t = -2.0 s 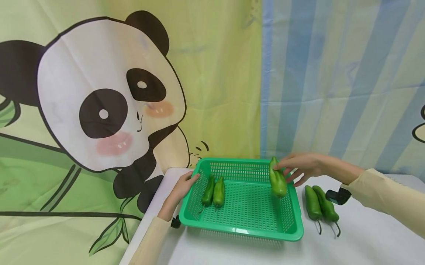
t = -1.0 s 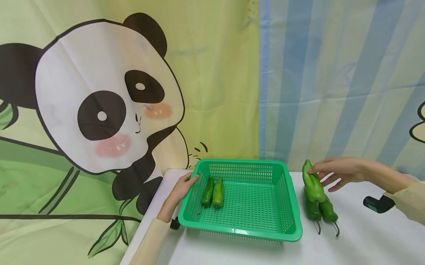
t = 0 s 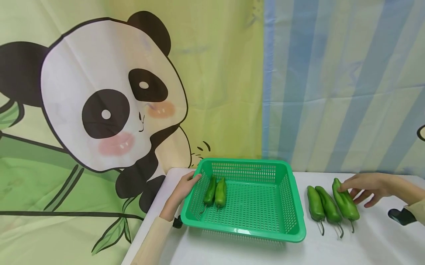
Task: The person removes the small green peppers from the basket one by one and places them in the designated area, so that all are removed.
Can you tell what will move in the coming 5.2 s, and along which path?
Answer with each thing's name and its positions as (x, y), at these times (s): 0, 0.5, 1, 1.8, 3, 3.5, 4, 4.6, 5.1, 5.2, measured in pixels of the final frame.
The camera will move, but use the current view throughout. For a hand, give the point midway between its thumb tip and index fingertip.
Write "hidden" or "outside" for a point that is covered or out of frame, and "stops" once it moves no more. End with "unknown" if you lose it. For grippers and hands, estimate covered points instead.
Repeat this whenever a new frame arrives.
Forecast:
green pepper: (345, 201) (341, 205) (340, 206) (337, 206) (328, 198) stops
right hand: (341, 190) (337, 195) (337, 198) (337, 193) (308, 172) (286, 167) (261, 182) (233, 190) (223, 190) (223, 189)

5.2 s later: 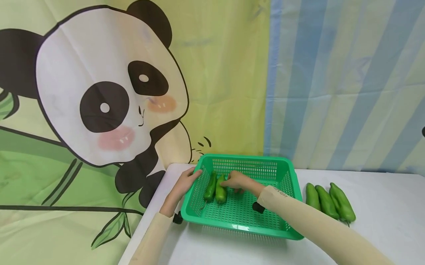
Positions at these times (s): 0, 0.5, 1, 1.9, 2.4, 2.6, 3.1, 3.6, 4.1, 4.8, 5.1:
green pepper: (221, 190) (221, 192) (221, 191) (227, 188) (238, 183) (243, 181) (262, 178) (283, 174) (302, 175) (334, 182) (347, 190)
right hand: (224, 186) (218, 186) (218, 183) (223, 183) (234, 178) (240, 175) (259, 174) (284, 171) (305, 172) (336, 179) (349, 188)

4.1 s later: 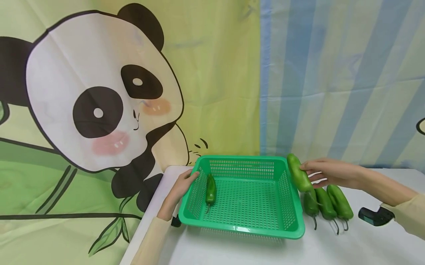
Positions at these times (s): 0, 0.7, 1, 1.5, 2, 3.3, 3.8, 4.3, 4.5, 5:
green pepper: (298, 174) (329, 180) (342, 188) (359, 197) (354, 202) hidden (361, 204) stops
right hand: (302, 171) (333, 177) (346, 185) (361, 196) (357, 200) unknown

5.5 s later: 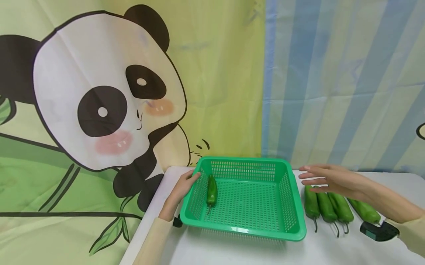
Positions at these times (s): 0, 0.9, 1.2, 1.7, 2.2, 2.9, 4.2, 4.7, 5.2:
dark green pepper: (212, 191) (212, 191) (212, 191) (212, 191) (212, 191) (212, 191) (211, 194) (217, 194) (232, 190)
right hand: (304, 170) (275, 165) (264, 166) (247, 170) (230, 179) (216, 189) (209, 190) (214, 190) (227, 189)

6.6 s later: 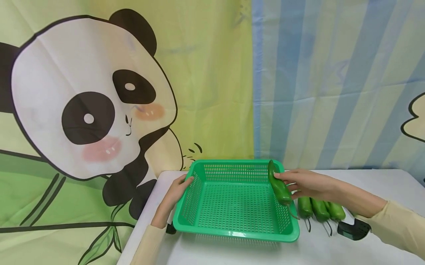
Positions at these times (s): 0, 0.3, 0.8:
dark green pepper: (279, 184) (299, 178) (324, 181)
right hand: (281, 181) (294, 175) (320, 176)

